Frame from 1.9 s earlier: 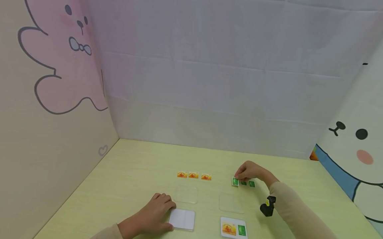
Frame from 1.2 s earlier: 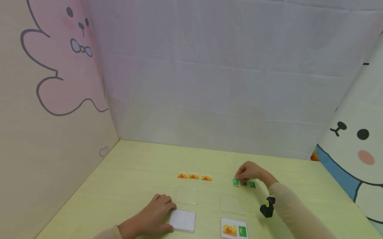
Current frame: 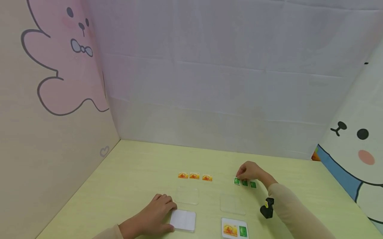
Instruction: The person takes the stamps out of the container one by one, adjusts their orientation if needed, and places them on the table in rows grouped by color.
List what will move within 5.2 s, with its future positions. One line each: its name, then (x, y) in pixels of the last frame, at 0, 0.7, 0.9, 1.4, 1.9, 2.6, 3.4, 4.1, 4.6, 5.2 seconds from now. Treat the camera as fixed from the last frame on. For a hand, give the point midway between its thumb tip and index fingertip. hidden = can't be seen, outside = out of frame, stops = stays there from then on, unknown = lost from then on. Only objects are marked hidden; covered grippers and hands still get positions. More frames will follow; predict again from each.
left hand: (175, 220) (175, 221) (175, 220) (175, 221) (175, 220) (174, 218) (177, 214) (182, 215) (190, 215) (204, 219)
right hand: (237, 178) (236, 178) (237, 178) (238, 181) (240, 186) (239, 193) (241, 207) (244, 216) (245, 222) (244, 226)

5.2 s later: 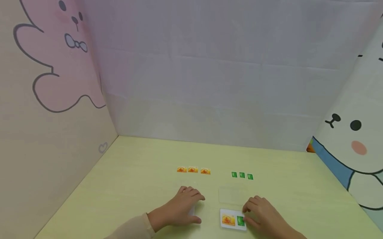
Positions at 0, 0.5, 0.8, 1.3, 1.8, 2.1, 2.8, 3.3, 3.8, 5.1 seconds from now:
left hand: (203, 211) (211, 214) (215, 216) (221, 219) (226, 219) (226, 220) (228, 221) (228, 221) (228, 221) (227, 217)

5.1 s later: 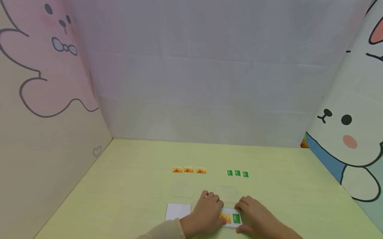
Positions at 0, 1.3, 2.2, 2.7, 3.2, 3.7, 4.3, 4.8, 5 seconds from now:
orange-yellow stamp: (224, 218) (222, 214) (221, 213) stops
left hand: (223, 216) (218, 214) (218, 213) (218, 213) (218, 211) (216, 208) stops

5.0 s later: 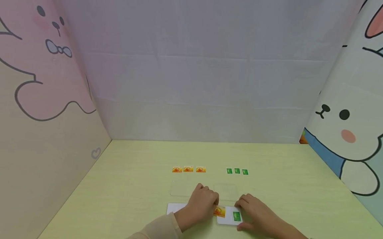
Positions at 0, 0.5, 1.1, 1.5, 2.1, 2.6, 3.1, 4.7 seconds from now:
orange-yellow stamp: (219, 211) (219, 210) (217, 211) (215, 211) (209, 210) (207, 198) (205, 195) (196, 188)
left hand: (215, 206) (214, 207) (213, 208) (211, 207) (206, 204) (202, 194) (200, 192) (191, 185)

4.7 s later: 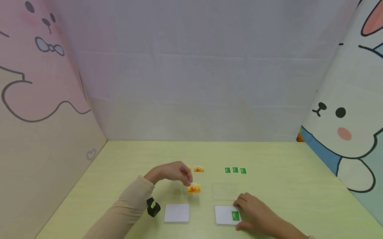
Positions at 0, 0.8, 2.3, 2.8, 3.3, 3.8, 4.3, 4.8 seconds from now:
orange-yellow stamp: (194, 188) (190, 187) (183, 182) (180, 182) (178, 180) (176, 180) (174, 179) (172, 178)
left hand: (189, 185) (185, 183) (178, 179) (176, 178) (174, 177) (172, 176) (170, 175) (168, 174)

